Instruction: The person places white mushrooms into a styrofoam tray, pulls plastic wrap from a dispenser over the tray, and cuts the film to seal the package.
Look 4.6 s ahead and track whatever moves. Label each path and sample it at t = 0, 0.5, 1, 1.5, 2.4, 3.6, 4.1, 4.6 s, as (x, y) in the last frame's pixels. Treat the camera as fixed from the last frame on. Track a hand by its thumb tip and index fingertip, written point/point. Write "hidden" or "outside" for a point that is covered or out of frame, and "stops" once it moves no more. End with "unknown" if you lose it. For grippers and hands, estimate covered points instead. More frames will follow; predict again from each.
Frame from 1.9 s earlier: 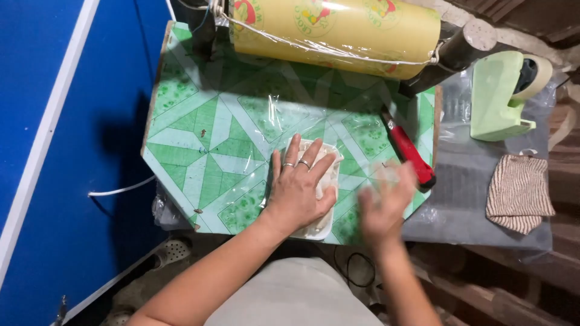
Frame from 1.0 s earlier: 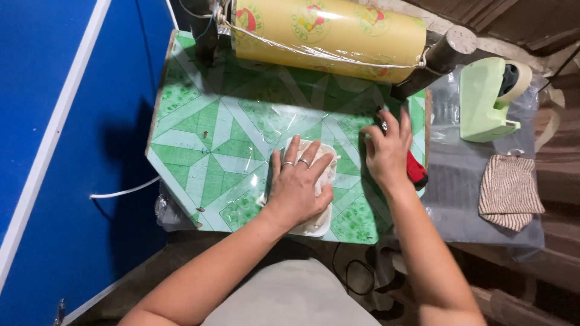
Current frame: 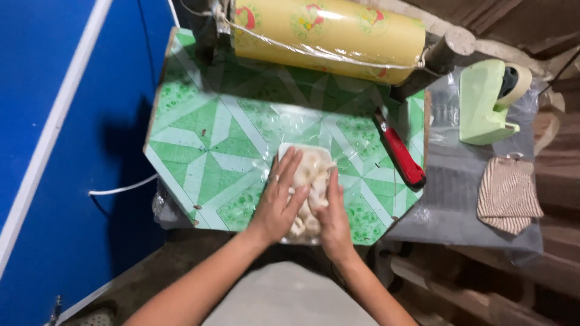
plastic-wrapped styrofoam tray of white mushrooms: (304, 193) (318, 227) (331, 237) (334, 248) (287, 180) stops
left hand: (308, 189)/(303, 154) (327, 237)/(323, 192) (285, 198)/(277, 169) (320, 202)/(324, 217) (303, 155)/(289, 151) (299, 153)/(311, 158) (304, 146)/(306, 162) (304, 147)/(305, 163)
right hand: (314, 206)/(335, 169) (340, 223)/(314, 197) (365, 233)/(330, 202) (367, 247)/(335, 217) (343, 207)/(316, 210) (311, 160)/(321, 159) (294, 212)/(295, 183) (308, 199)/(307, 201)

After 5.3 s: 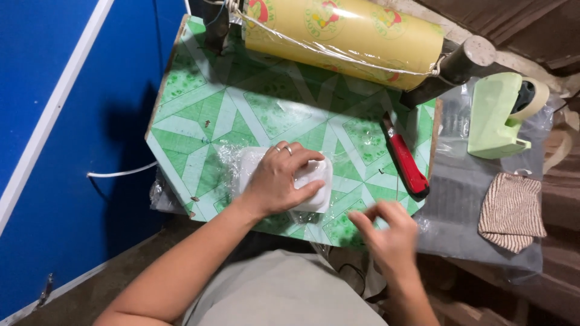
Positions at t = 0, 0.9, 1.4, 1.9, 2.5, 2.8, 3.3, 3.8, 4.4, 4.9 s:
left hand: (321, 184)/(320, 160) (307, 179)/(313, 173) (303, 201)/(299, 203) (313, 195)/(295, 201) (316, 203)/(300, 200) (317, 202)/(299, 201) (313, 192)/(295, 199) (317, 189)/(298, 193) (320, 174)/(312, 176) (326, 195)/(326, 185)
right hand: (349, 213)/(367, 228) (373, 209)/(361, 202) (375, 232)/(357, 234) (314, 258)/(332, 242) (364, 221)/(364, 218) (356, 217)/(352, 209) (369, 246)/(376, 208) (375, 201)/(365, 205) (353, 172)/(356, 184) (375, 178)/(383, 181)

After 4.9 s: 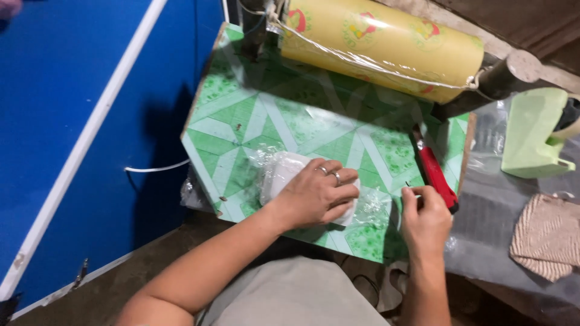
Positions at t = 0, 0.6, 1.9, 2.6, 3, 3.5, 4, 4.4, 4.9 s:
left hand: (352, 204)/(353, 194) (274, 144)/(259, 144) (275, 117)/(276, 130) (269, 197)/(261, 160) (274, 211)/(262, 157) (275, 221)/(238, 131) (236, 227)/(200, 174) (232, 191)/(230, 193) (221, 135)/(228, 146)
right hand: (401, 189)/(409, 193) (273, 220)/(290, 137) (305, 202)/(323, 127) (302, 166)/(289, 136) (301, 167)/(290, 137) (298, 171)/(286, 140) (280, 241)/(260, 181) (286, 227)/(272, 173) (317, 178)/(329, 187)

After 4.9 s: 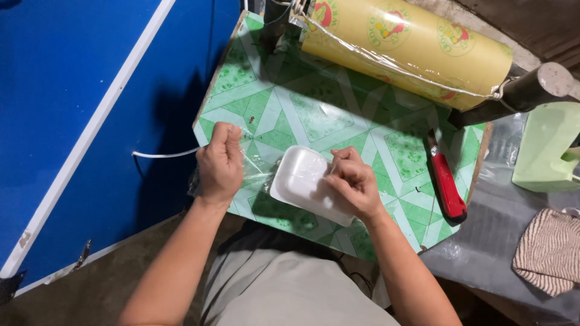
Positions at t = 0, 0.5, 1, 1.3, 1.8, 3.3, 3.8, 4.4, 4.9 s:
plastic-wrapped styrofoam tray of white mushrooms: (315, 185) (314, 185) (336, 163) (357, 217) (344, 243) (342, 252) (347, 253) (346, 258) (348, 261)
left hand: (233, 129)/(238, 141) (218, 134)/(213, 140) (326, 182)/(324, 154) (333, 201)/(339, 210) (365, 189)/(359, 195) (451, 166)/(418, 155) (368, 214)/(368, 197) (405, 195)/(411, 160) (391, 192)/(363, 212)
right hand: (326, 179)/(337, 189) (338, 164)/(350, 159) (431, 189)/(420, 175) (391, 209)/(379, 188) (381, 206)/(370, 201) (357, 236)/(363, 209) (369, 241)/(371, 213) (349, 255)/(366, 216) (358, 217)/(365, 208)

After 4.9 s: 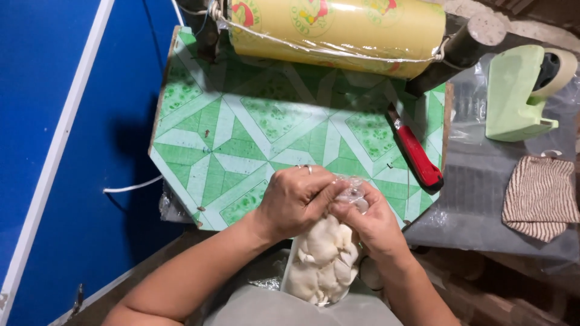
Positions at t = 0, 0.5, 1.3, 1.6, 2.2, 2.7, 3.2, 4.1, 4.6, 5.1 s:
plastic-wrapped styrofoam tray of white mushrooms: (323, 254) (330, 254) (328, 256) (326, 253) (324, 256) (317, 227) (312, 248) (328, 241) stops
left hand: (344, 178)/(324, 203) (349, 173)/(326, 204) (334, 169)/(332, 190) (320, 188)/(336, 189) (312, 221)/(315, 264) (281, 180)/(305, 183) (327, 165)/(343, 154) (328, 155)/(313, 161) (320, 150)/(323, 132) (287, 75)/(287, 97)
right hand: (331, 207)/(336, 196) (367, 176)/(375, 177) (369, 185)/(374, 159) (355, 200)/(341, 192) (347, 230)/(327, 223) (348, 266)/(320, 232) (311, 278)/(290, 237) (334, 246)/(322, 216) (330, 239)/(327, 211) (329, 253)/(329, 214)

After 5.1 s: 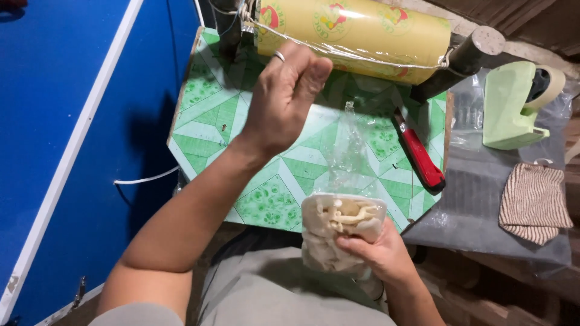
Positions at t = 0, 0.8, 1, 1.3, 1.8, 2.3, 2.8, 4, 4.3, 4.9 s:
plastic-wrapped styrofoam tray of white mushrooms: (342, 233) (325, 238) (327, 230) (321, 232) (333, 249) (330, 255) (320, 237) outside outside outside
left hand: (320, 65)/(312, 90) (319, 136)/(336, 118) (312, 98)/(328, 121) (317, 32)/(313, 25) (358, 191)/(348, 203) (346, 161)/(346, 197) (307, 202)/(309, 214) outside outside outside
right hand: (339, 245)/(337, 209) (330, 240)/(322, 210) (328, 231)/(324, 203) (318, 231)/(313, 208) (376, 241)/(350, 195) (364, 181)/(351, 198) (343, 193)/(331, 189) outside outside outside

